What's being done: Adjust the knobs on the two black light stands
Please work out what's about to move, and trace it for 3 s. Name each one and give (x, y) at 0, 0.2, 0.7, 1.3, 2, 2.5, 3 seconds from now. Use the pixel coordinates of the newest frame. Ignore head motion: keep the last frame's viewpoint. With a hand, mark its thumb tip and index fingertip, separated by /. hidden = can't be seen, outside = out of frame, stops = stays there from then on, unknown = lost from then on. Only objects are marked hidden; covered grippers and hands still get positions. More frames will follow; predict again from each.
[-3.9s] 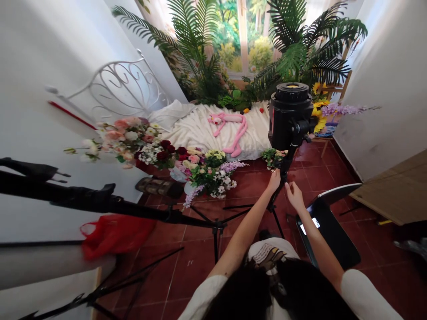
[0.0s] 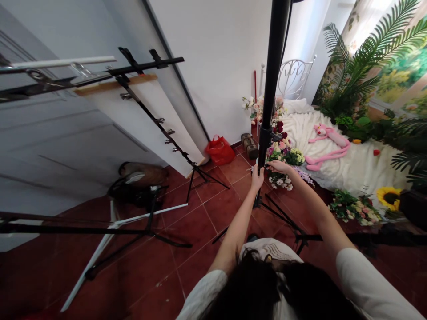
right hand: (262, 161)/(268, 166) (265, 163)/(266, 167) (259, 158)/(262, 164) (262, 156)/(264, 156) (250, 127)/(256, 132) unknown

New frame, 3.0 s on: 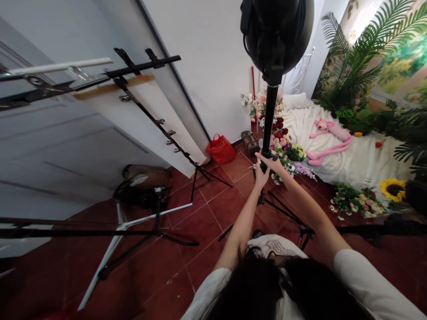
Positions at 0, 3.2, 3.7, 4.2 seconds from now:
black light stand with boxy LED light: (374, 230) (406, 229) (414, 232) (414, 231)
left hand: (269, 165)/(265, 163) (373, 226)/(368, 224) unknown
right hand: (255, 157)/(260, 156) (364, 240)/(362, 237) (375, 236)/(364, 247) (363, 247)/(371, 250)

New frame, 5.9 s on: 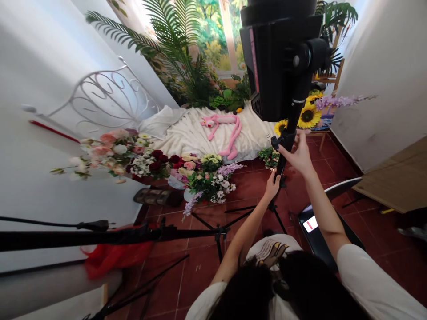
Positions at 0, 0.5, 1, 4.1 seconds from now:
black light stand with boxy LED light: (284, 153) (284, 155) (285, 155) (271, 188)
right hand: (277, 146)/(287, 136) (280, 190)/(290, 192) (284, 179)/(288, 192) (173, 215)/(178, 222)

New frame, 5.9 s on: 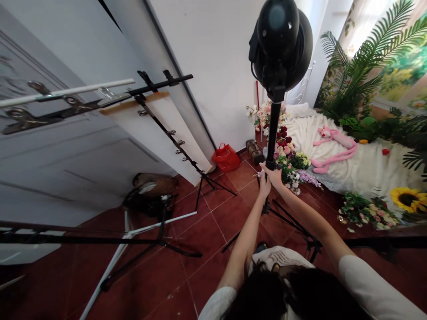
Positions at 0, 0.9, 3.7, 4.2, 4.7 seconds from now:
black light stand with boxy LED light: (380, 243) (380, 243) (380, 243) (380, 243) outside
black light stand with round reflector lamp: (270, 160) (272, 149) stops
right hand: (258, 163)/(263, 162) (260, 139)/(263, 143) (292, 190)/(291, 195) (356, 235)/(350, 235) (385, 252)/(382, 260)

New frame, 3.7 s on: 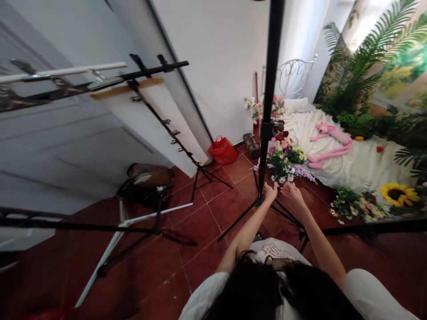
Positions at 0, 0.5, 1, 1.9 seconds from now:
black light stand with boxy LED light: (370, 228) (370, 228) (426, 221) outside
right hand: (286, 181)/(285, 186) (344, 224)/(339, 224) (369, 239)/(365, 245) (382, 231)/(396, 236)

